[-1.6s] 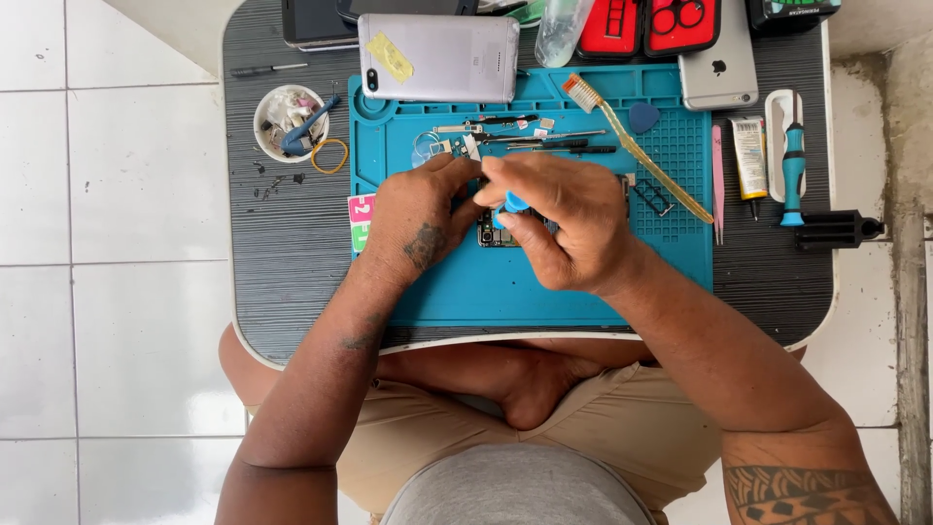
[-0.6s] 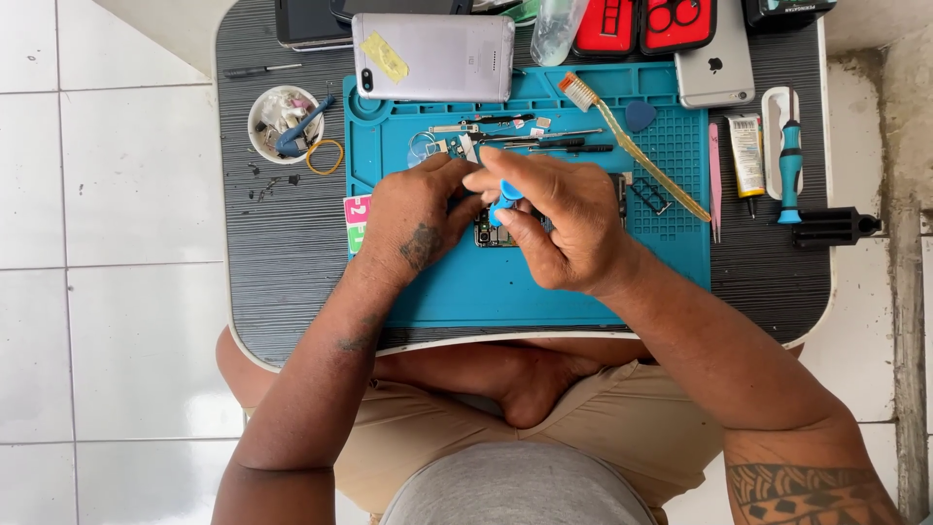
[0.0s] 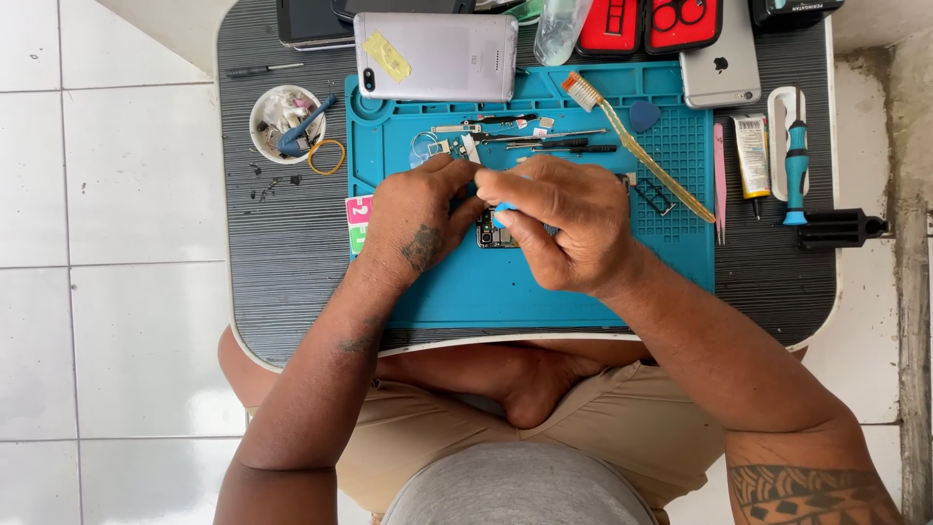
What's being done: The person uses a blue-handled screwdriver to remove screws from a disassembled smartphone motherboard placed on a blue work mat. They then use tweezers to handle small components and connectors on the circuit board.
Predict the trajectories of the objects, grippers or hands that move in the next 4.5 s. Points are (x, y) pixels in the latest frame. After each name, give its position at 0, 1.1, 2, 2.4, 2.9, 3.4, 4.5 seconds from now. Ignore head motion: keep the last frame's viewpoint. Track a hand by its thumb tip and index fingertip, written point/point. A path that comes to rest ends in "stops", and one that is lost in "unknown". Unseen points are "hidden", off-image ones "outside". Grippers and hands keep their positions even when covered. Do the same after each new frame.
blue-handled precision screwdriver: (503, 213) (510, 201) (516, 195) (521, 191) (520, 191) (533, 169) (544, 155)
left hand: (486, 194)/(483, 179) (485, 195)/(480, 179) (487, 197)/(479, 182) (486, 197)/(482, 180) (486, 196)/(483, 179) (483, 200)/(483, 175) (485, 224)/(488, 178)
right hand: (504, 209)/(481, 174) (509, 206)/(492, 159) (522, 195)/(514, 134) (526, 191)/(520, 126) (525, 189)/(517, 126) (532, 163)/(549, 91) (549, 130)/(581, 58)

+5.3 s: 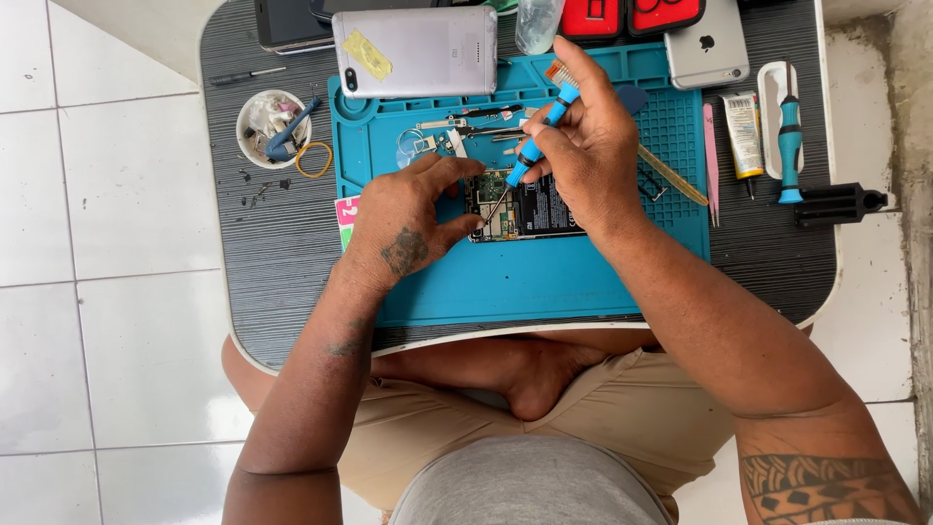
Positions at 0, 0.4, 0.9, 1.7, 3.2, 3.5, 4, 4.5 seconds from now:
blue-handled precision screwdriver: (534, 147) (534, 144) (543, 141) (534, 151) (538, 147) (548, 136) (604, 96) (571, 116)
left hand: (478, 222)/(479, 169) (479, 223)/(480, 164) (481, 211)/(474, 156) (476, 223)/(481, 163) (480, 222)/(480, 160) (484, 210)/(472, 149) (476, 188)/(469, 152) (478, 186)/(470, 156)
right hand: (531, 123)/(559, 45) (534, 123)/(545, 70) (547, 115)/(557, 63) (536, 127)/(542, 78) (539, 125)/(547, 74) (552, 111)/(562, 63) (618, 69)/(653, 5) (580, 91)/(606, 31)

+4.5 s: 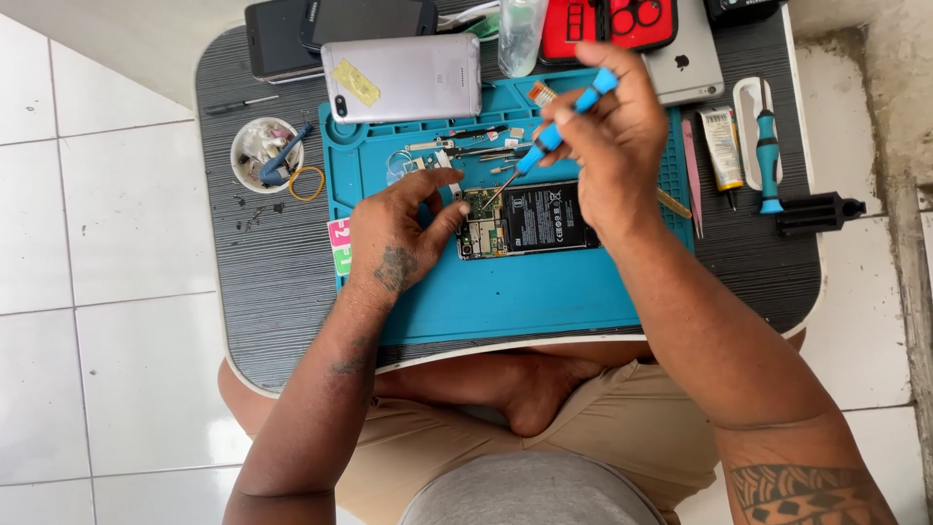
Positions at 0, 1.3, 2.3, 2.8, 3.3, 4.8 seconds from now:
blue-handled precision screwdriver: (553, 136) (510, 196) (511, 189) (487, 224) (482, 220) hidden
left hand: (466, 204)/(457, 175) (466, 212)/(464, 190) stops
right hand: (559, 112)/(581, 55) (513, 186)/(519, 133) (514, 172)/(517, 124) (483, 223)/(459, 184) (476, 228)/(454, 183) (467, 236)/(450, 215)

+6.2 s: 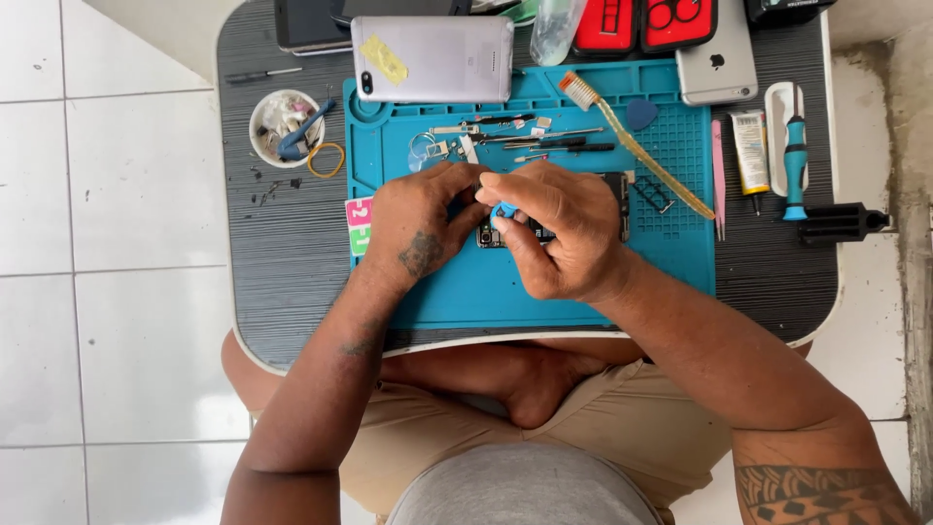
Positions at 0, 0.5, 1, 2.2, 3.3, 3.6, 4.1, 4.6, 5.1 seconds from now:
blue-handled precision screwdriver: (503, 213) (509, 207) (514, 202) (511, 211) (544, 153) stops
left hand: (491, 197)/(490, 178) (491, 200)/(494, 175) (490, 200)/(491, 176) (492, 201)/(495, 174) (489, 213)/(497, 172) (487, 224)/(499, 169) stops
right hand: (501, 211)/(482, 179) (505, 211)/(489, 208) (510, 205)/(506, 162) (512, 210)/(494, 178) (548, 129)/(572, 67) stops

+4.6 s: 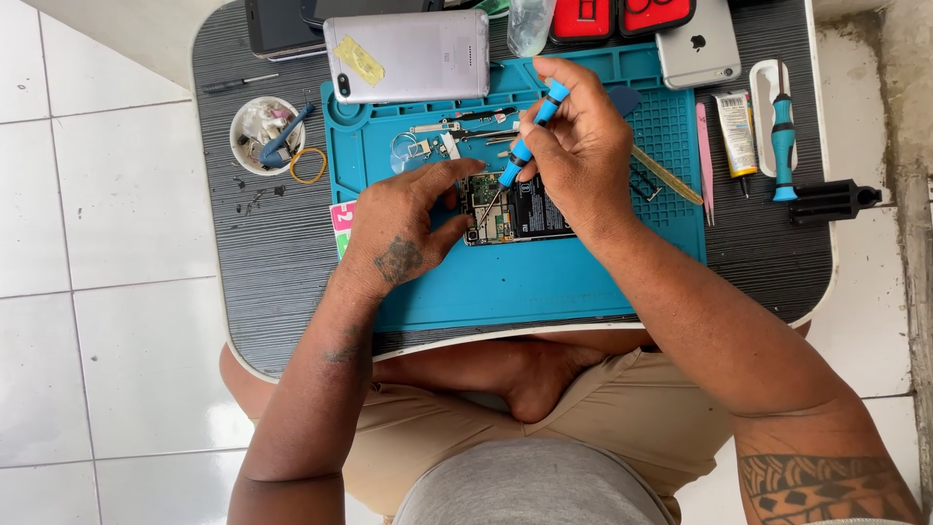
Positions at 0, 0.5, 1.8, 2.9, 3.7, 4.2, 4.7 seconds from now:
blue-handled precision screwdriver: (523, 147) (523, 151) (512, 194) (495, 205) (493, 207) (493, 205) (480, 216)
right hand: (525, 123)/(538, 64) (524, 123)/(540, 63) (511, 187)/(518, 131) (488, 202)/(485, 152) (486, 205)/(479, 156) (485, 203)/(480, 154) (467, 217)/(453, 185)

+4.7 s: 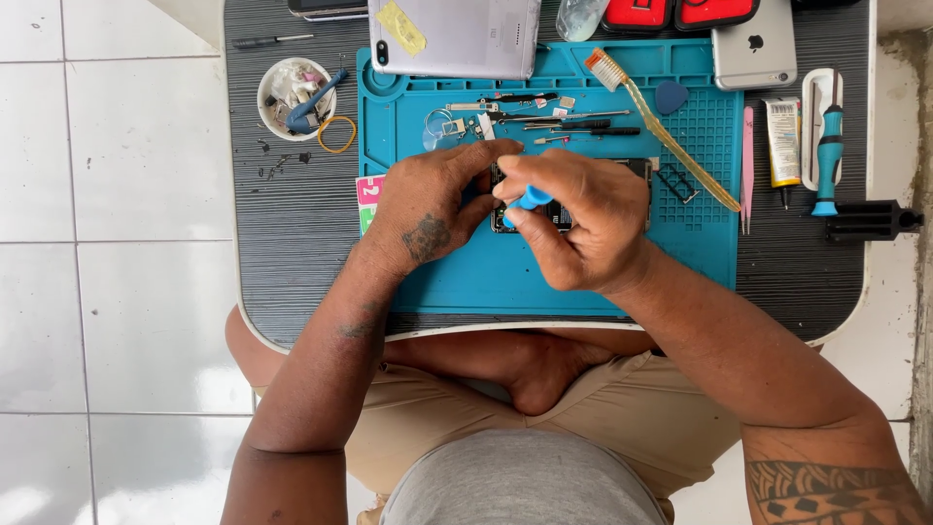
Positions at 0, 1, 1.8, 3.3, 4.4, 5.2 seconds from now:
blue-handled precision screwdriver: (525, 201) (494, 252) hidden (507, 218) (503, 216) (511, 209)
left hand: (497, 197)/(515, 144) (490, 200)/(519, 142) (489, 197)/(520, 143) (501, 191)/(512, 152) (507, 190)/(504, 162) (504, 192)/(515, 145)
right hand: (510, 202)/(502, 167) (492, 231)/(457, 232) (496, 227)/(470, 228) (500, 216)/(474, 200) (498, 214)/(469, 192) (511, 208)/(473, 194)

